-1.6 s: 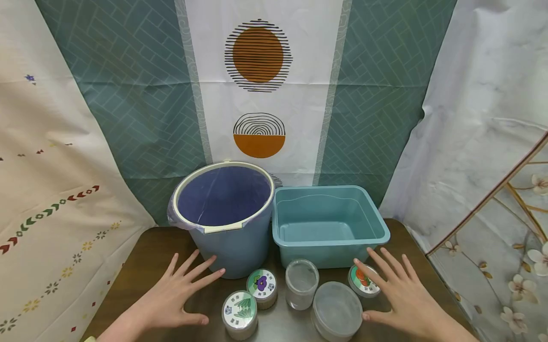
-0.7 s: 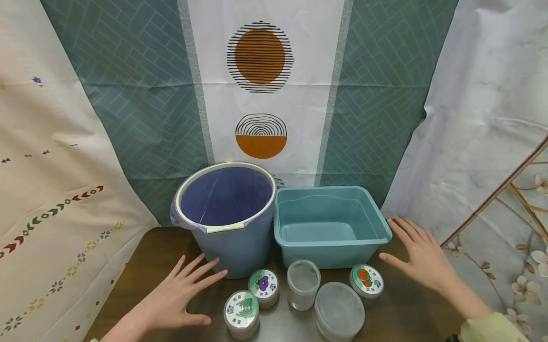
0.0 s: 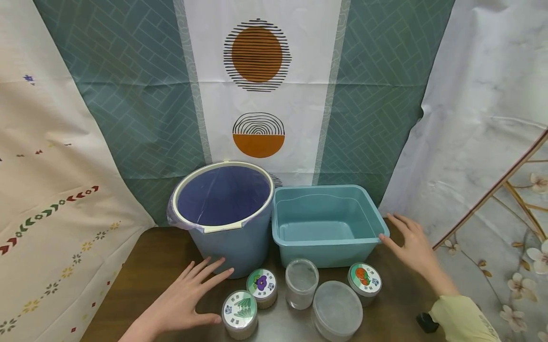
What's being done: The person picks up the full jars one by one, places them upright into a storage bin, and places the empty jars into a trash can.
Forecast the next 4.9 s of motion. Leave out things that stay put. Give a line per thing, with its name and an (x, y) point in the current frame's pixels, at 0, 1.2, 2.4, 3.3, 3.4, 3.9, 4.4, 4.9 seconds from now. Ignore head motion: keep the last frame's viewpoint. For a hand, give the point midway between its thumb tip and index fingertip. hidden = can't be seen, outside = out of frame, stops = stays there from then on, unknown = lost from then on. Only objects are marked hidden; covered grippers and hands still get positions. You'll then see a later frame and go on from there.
filled jar with green tree lid: (240, 314) (240, 314) (242, 314) (244, 314) (244, 314) (246, 304) (271, 263) (300, 228)
left hand: (225, 295) (240, 295) (252, 307) (249, 311) (249, 311) (253, 302) (277, 261) (309, 225)

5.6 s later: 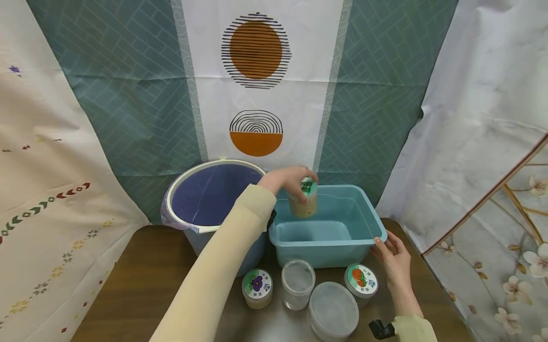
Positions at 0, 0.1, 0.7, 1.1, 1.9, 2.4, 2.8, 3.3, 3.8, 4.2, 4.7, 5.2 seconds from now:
filled jar with green tree lid: (303, 198) (303, 194) (293, 195) (292, 200) (298, 205) (298, 210) (297, 211) (301, 224) stops
left hand: (312, 192) (310, 189) (299, 190) (298, 195) (301, 199) (300, 207) (300, 208) (304, 205) (309, 206) (308, 216) (287, 239) (272, 258)

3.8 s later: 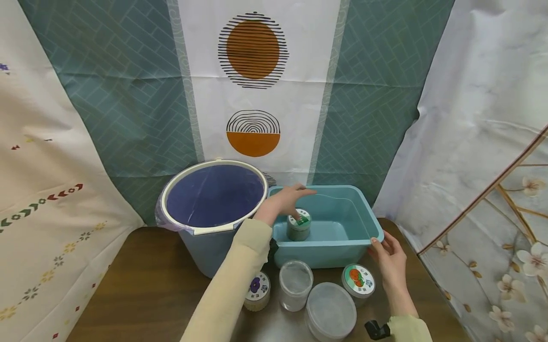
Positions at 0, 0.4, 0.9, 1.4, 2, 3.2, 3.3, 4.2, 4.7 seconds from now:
left hand: (306, 206) (306, 217) (285, 240) (270, 259) (261, 283) (261, 290) stops

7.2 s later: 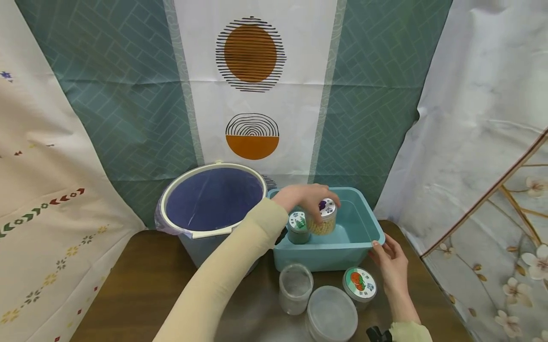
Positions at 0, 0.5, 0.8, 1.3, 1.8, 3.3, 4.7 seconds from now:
filled jar with purple flower lid: (323, 216) (324, 209) (324, 205) (333, 209) (332, 215) (323, 235) (323, 235)
left hand: (330, 216) (330, 208) (330, 203) (339, 208) (338, 215) (333, 214) (257, 218)

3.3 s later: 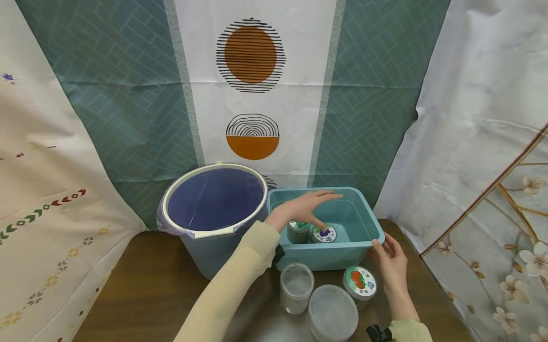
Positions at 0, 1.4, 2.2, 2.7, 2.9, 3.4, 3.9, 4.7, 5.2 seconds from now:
left hand: (333, 213) (258, 218) (210, 232) (193, 239) stops
right hand: (377, 236) (377, 237) (377, 237) (377, 237) (376, 237) (377, 237) (376, 236) (379, 251) (353, 275)

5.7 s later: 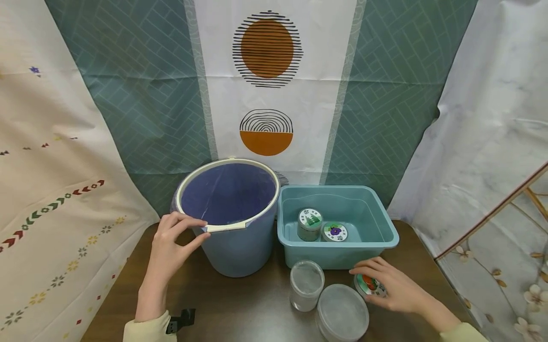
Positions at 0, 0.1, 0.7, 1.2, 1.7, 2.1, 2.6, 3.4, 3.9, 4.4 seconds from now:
empty jar with orange fruit lid: (371, 288) (370, 288) (370, 288) (373, 291) (378, 288) (369, 280) (346, 253) (262, 187) (235, 170) (222, 167)
right hand: (354, 286) (354, 288) (360, 292) (365, 292) (370, 291) (362, 283) (337, 254) (251, 185) (221, 169) (207, 165)

